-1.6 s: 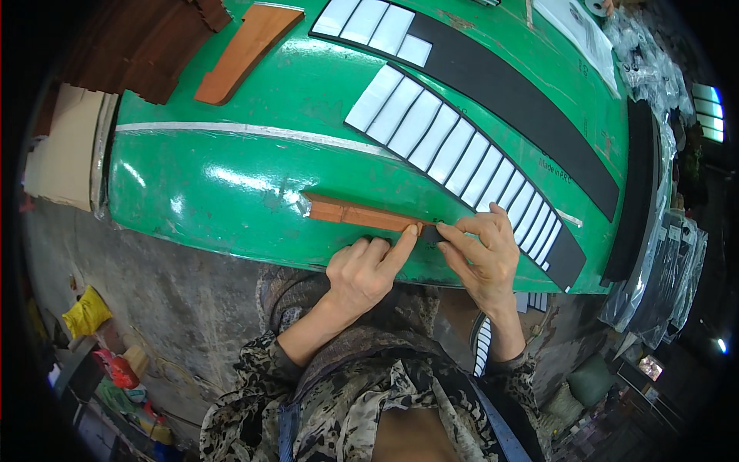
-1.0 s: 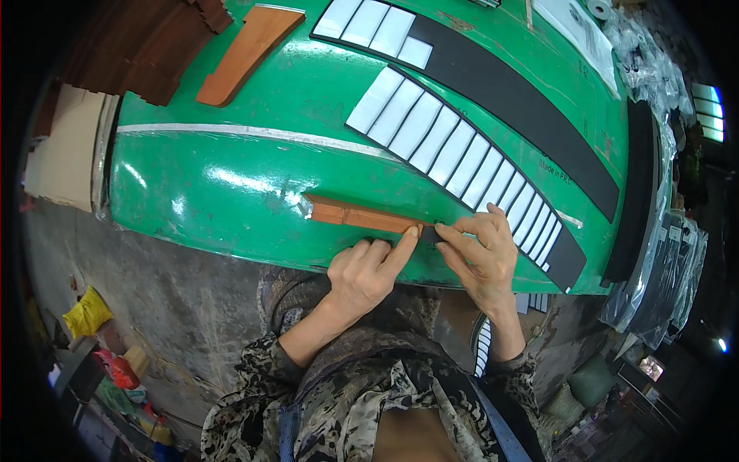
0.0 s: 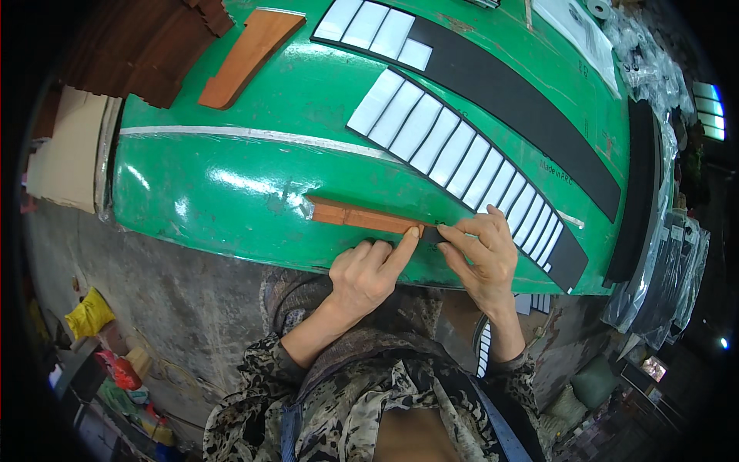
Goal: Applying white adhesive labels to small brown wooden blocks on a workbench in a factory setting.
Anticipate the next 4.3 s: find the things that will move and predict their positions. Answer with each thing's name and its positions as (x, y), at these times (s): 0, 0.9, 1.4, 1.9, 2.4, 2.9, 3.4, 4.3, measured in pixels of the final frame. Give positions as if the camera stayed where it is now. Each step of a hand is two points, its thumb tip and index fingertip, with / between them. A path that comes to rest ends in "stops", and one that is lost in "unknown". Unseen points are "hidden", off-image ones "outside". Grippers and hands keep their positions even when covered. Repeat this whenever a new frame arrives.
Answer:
brown wooden block with metal end: (372, 219) (376, 214) (368, 217) (358, 215) (401, 239) (400, 237) (437, 247) (405, 241)
small black adhesive pad: (433, 233) (434, 229) (420, 228) (411, 227) (444, 255) (441, 252) (482, 266) hidden
small black adhesive pad: hidden hidden hidden hidden hidden (548, 255) (523, 265) (415, 246)
left hand: (389, 251)/(413, 226) (387, 250)/(407, 221) (391, 257)/(427, 230) (294, 221)/(277, 183) (343, 231)/(358, 214) (347, 231)/(358, 211) (386, 245)/(394, 215) (403, 253)/(407, 225)

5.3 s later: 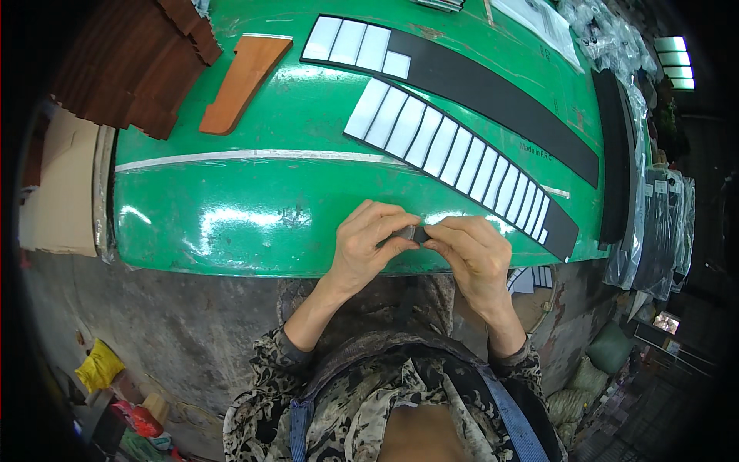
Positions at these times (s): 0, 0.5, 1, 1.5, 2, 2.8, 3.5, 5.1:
brown wooden block with metal end: (413, 233) (413, 233) (412, 233) (441, 233) (443, 238) (434, 233) (416, 228) (415, 228)
left hand: (413, 247)/(414, 220) (413, 246)/(414, 220) (413, 247)/(414, 220) (411, 241)/(409, 215) (411, 243)/(405, 217) (398, 232)/(404, 212) (402, 235)/(408, 213) (406, 236)/(413, 214)

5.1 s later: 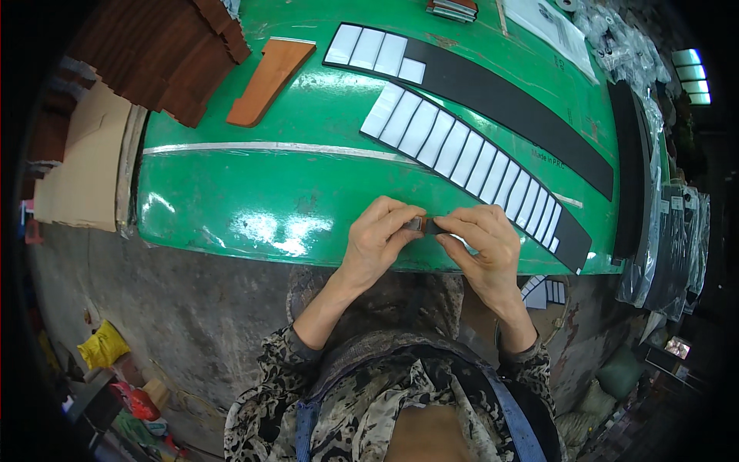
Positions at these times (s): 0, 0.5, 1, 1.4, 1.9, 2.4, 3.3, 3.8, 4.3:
brown wooden block with metal end: (423, 223) (422, 224) (421, 223) (422, 224) (439, 225) (467, 230) (455, 230) (446, 228) (468, 104)
small black adhesive pad: hidden hidden hidden hidden (504, 234) (500, 235) (486, 236) (484, 235) hidden
small black adhesive pad: (433, 226) (429, 226) (428, 226) (426, 224) (424, 221) (425, 224) (411, 222) (405, 220) hidden
left hand: (414, 232)/(422, 210) (413, 233)/(420, 210) (413, 234)/(420, 210) (413, 234)/(420, 210) (419, 230)/(416, 210) (418, 229)/(414, 215) (410, 225)/(403, 224) (414, 236)/(408, 220) (418, 140)/(417, 136)

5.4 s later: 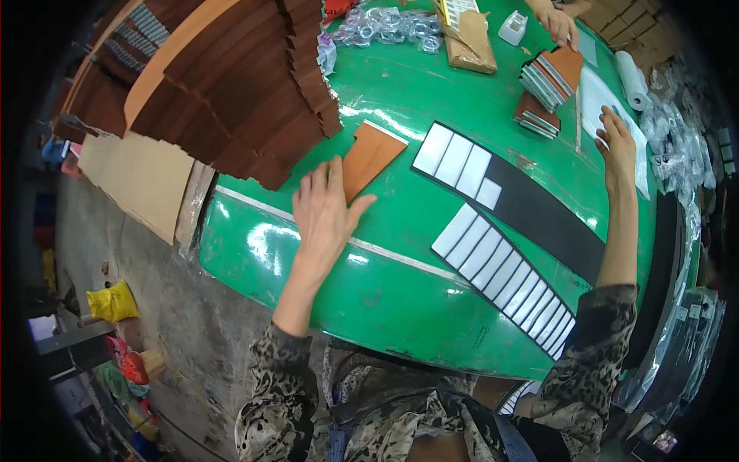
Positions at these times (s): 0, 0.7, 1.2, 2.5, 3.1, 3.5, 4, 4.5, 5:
brown wooden block with metal end: (365, 162) (451, 314) (442, 349) (425, 320) (476, 347) (415, 323) (459, 315) (454, 328) (449, 331)
small black adhesive pad: hidden hidden hidden hidden (579, 345) (564, 365) (505, 368) (461, 343) (454, 341)
left hand: (357, 190)/(338, 160) (435, 338)/(459, 336) (430, 353)/(431, 341) (428, 330)/(436, 317) (481, 373)/(497, 376) (468, 346)/(486, 338) (435, 329)/(440, 313) (440, 335)/(449, 324) (442, 338)/(450, 325)
right hand: (607, 115)/(600, 109) (493, 350)/(500, 333) (462, 404)/(466, 409) (563, 358)/(570, 351) (581, 348)/(581, 343) (564, 365)/(563, 353) (501, 375)/(506, 361) (460, 352)/(465, 340) (456, 349)/(461, 337)

